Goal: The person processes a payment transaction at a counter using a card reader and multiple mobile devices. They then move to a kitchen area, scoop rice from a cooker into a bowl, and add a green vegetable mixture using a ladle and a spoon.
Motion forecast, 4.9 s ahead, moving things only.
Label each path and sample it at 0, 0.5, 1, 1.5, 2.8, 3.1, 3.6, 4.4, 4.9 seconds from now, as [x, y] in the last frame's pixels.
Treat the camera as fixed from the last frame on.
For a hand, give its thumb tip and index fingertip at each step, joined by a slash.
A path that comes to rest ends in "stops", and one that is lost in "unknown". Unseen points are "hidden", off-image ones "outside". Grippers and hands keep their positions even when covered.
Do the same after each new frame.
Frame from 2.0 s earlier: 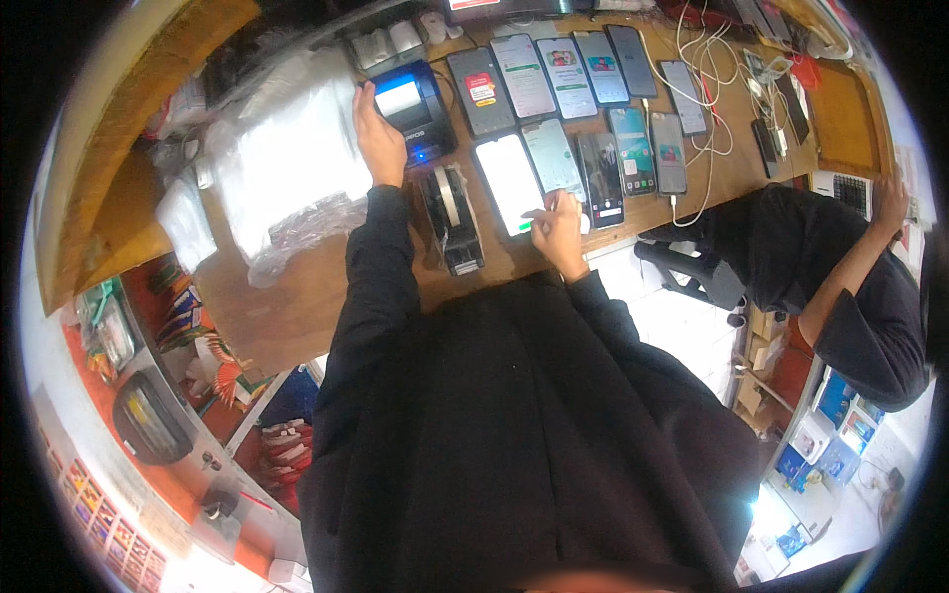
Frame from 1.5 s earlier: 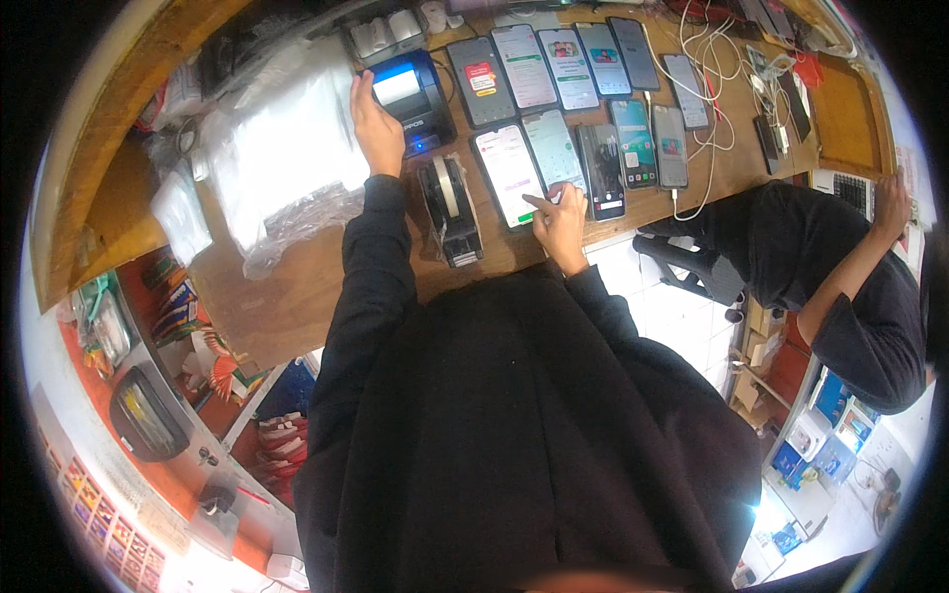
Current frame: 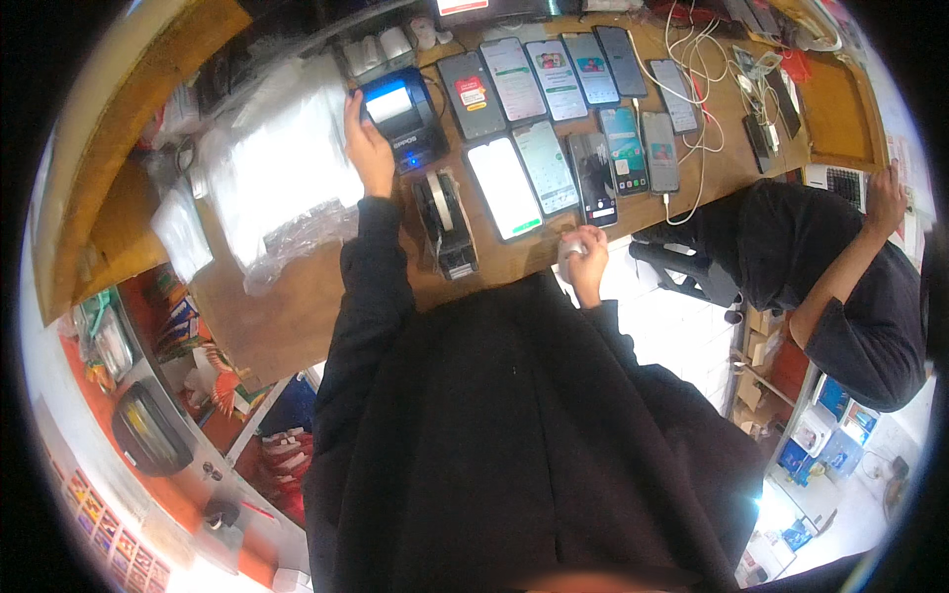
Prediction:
crumpled white paper scrap: [574, 248] [512, 248] [349, 253] hidden hidden hidden hidden hidden hidden
left hand: [365, 122]/[357, 99] [527, 241]/[506, 197] [321, 244]/[340, 237] [256, 370]/[284, 368] [303, 162]/[297, 151] [409, 139]/[377, 83] [410, 142]/[364, 89] stops
right hand: [569, 242]/[574, 236] [502, 204]/[474, 195] [470, 223]/[445, 229] [462, 123]/[456, 120] [442, 150]/[434, 143] [541, 145]/[531, 137] [569, 157]/[558, 152] [555, 168]/[546, 160] [543, 238]/[523, 223]

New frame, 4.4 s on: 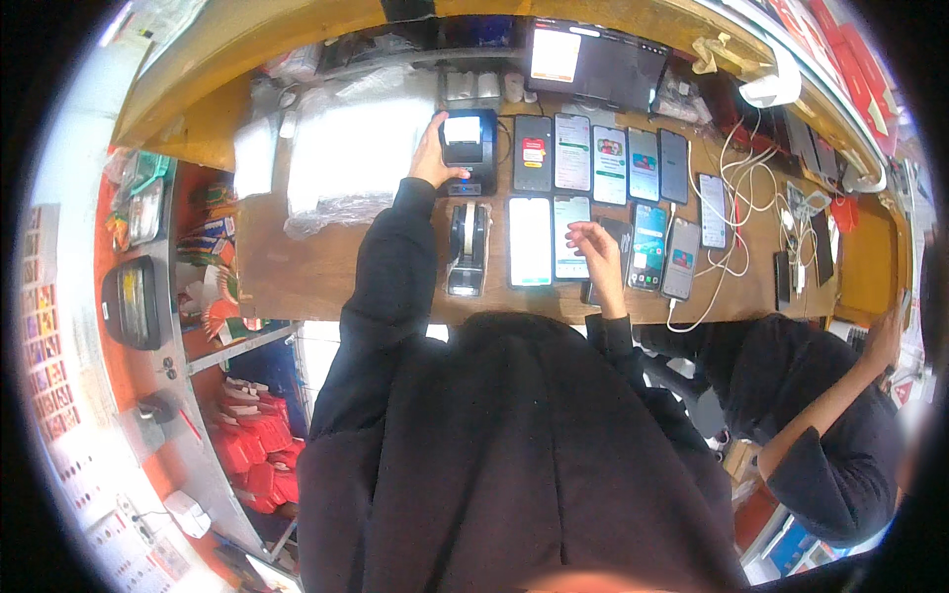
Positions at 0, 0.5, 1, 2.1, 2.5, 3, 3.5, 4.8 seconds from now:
printed receipt label: [463, 130] [463, 130] [463, 130] [463, 130] [463, 130] [463, 130] [464, 120] [485, 186]
left hand: [468, 174]/[444, 114] [470, 177]/[446, 113] [471, 177]/[447, 114] [470, 177]/[447, 117] [470, 175]/[450, 129] [466, 175]/[455, 114] [466, 135]/[436, 100] [461, 182]/[454, 133]
right hand: [577, 237]/[571, 229] [547, 298]/[535, 279] [548, 299]/[538, 273] [542, 294]/[534, 276] [543, 296]/[535, 278] [544, 300]/[534, 283] [544, 295]/[534, 274] [522, 195]/[522, 192]

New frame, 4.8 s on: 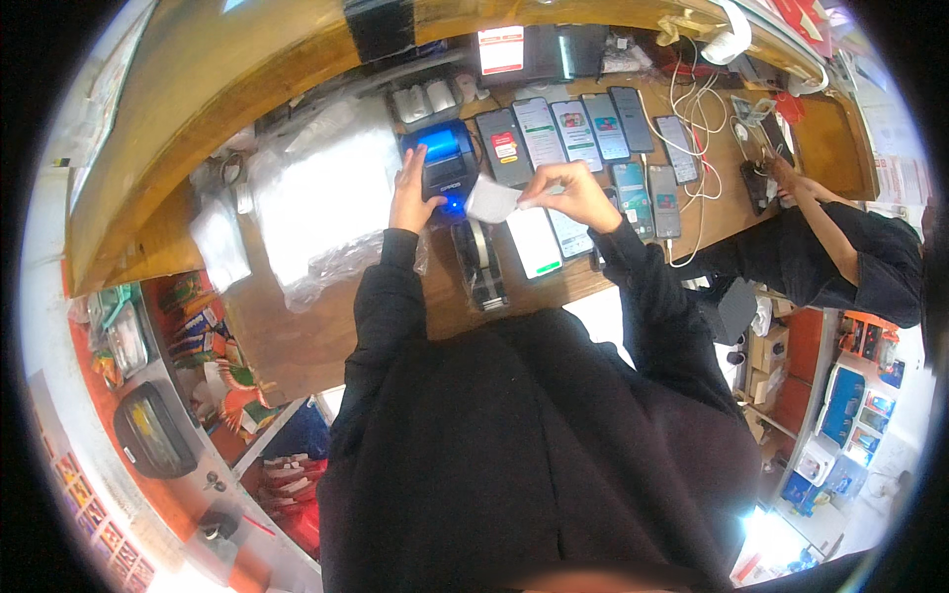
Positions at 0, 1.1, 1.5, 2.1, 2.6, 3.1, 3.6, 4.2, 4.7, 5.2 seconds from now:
printed receipt label: [494, 200] [238, 479] [229, 537] [177, 485] [207, 486] [197, 519] [252, 573] outside outside outside
white label backing paper: hidden [411, 325] [257, 338] [202, 327] [206, 322] hidden hidden hidden hidden hidden
left hand: [449, 198]/[426, 151] [230, 468]/[209, 437] [229, 529]/[210, 508] [188, 484]/[181, 481] [213, 490]/[208, 488] [207, 518]/[204, 521] [262, 563]/[265, 577] outside outside outside
right hand: [526, 197]/[525, 194] [401, 312]/[395, 320] [273, 340]/[290, 343] [192, 316]/[186, 315] [195, 304]/[197, 309] [186, 237]/[181, 222] [222, 445]/[226, 445] outside outside outside

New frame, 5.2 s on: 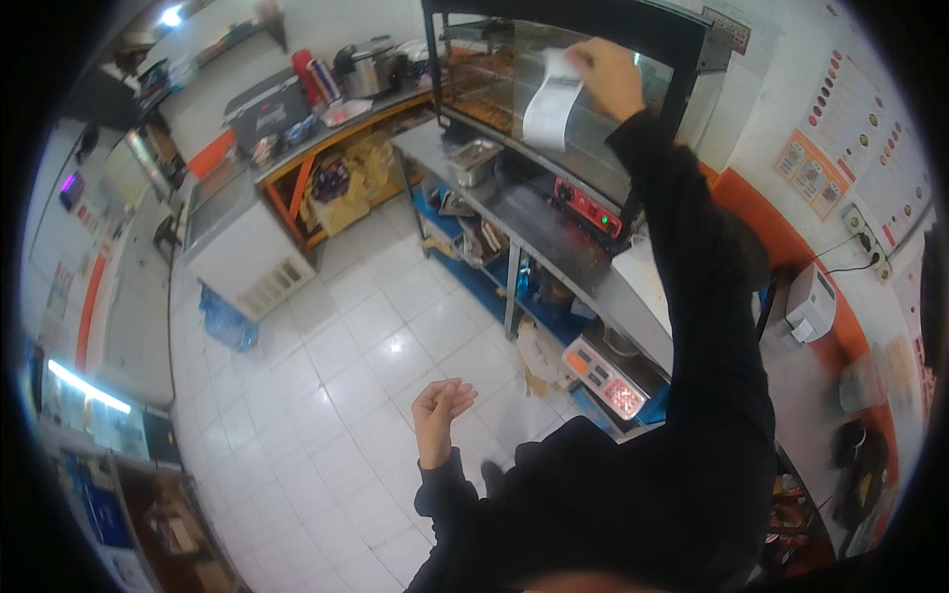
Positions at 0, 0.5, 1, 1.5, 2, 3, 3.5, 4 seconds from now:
printed receipt label: [553, 101] [669, 28] [645, 21] [613, 1] [613, 1] hidden hidden hidden
food warmer sliding glass door: [586, 111] [586, 111] [586, 111] [583, 109] [532, 92] hidden hidden hidden
left hand: [451, 387]/[460, 384] [377, 244]/[385, 249] [403, 186]/[409, 192] [415, 157]/[420, 164] [408, 157]/[412, 162] [488, 411]/[502, 420] [530, 489]/[530, 486] outside
right hand: [579, 60]/[578, 55] [687, 5]/outside outside [584, 69]/[584, 43] [530, 52]/[526, 30] [337, 560]/[341, 565] outside outside

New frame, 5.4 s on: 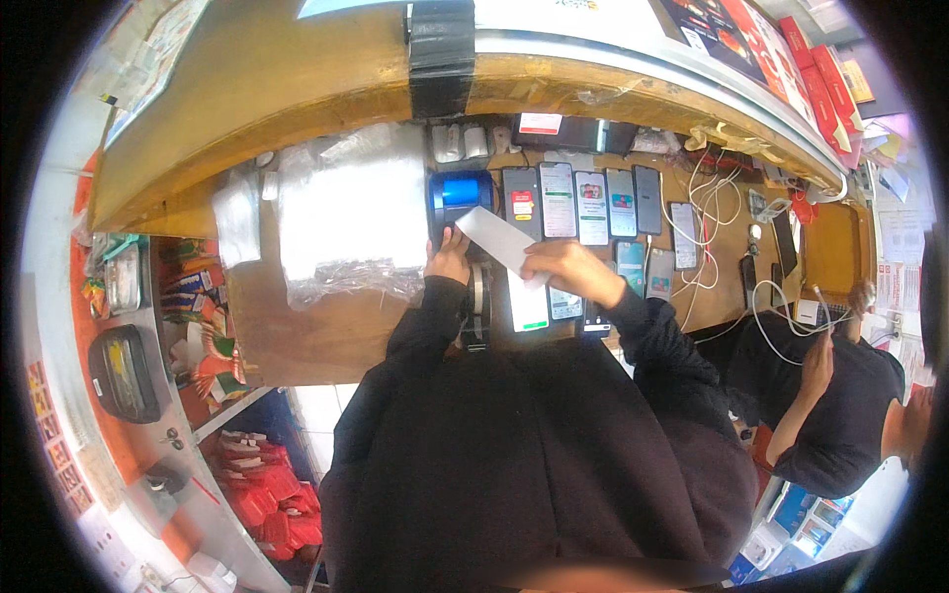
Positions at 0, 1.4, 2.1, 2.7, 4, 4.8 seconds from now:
printed receipt label: [497, 239] [617, 111] [528, 173] [599, 211] [640, 74] [646, 76]
left hand: [461, 260]/[464, 234] [443, 242]/[451, 222] [533, 186]/[516, 176] [610, 245]/[596, 223] [472, 267]/[463, 238] [614, 174]/[609, 172]
right hand: [539, 276]/[533, 272] [689, 158]/[712, 125] [539, 197]/[552, 187] [665, 195]/[659, 186] [720, 114]/[736, 98] [546, 313]/[549, 303]

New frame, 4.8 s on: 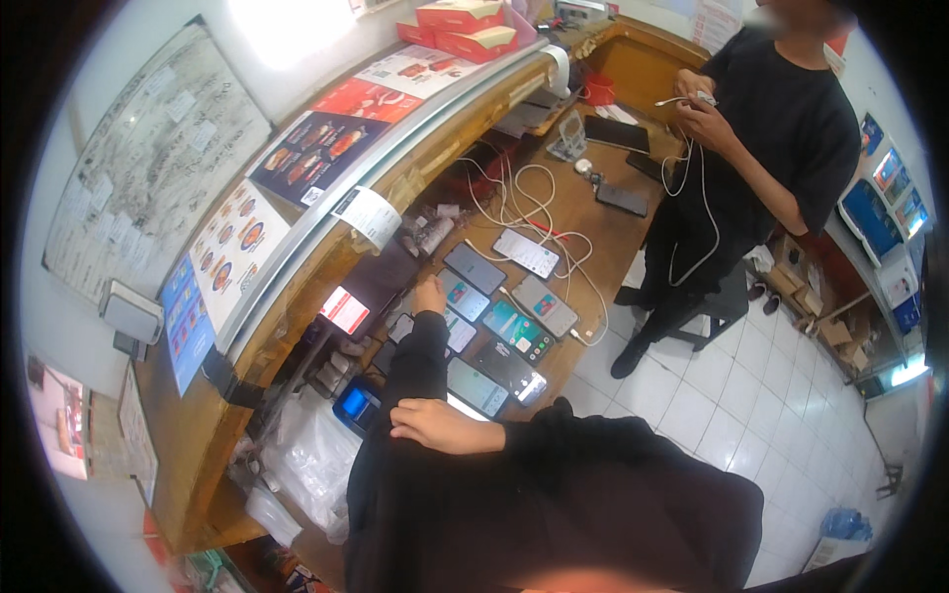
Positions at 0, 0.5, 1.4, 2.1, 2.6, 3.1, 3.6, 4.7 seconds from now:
left hand: [439, 285]/[437, 286] [436, 238]/[436, 232] [763, 592]/[760, 592] outside [790, 540]/[785, 540] [809, 553]/[805, 557] unknown
right hand: [395, 441]/[404, 431] [468, 481]/[456, 494] [723, 580]/[722, 573] outside unknown

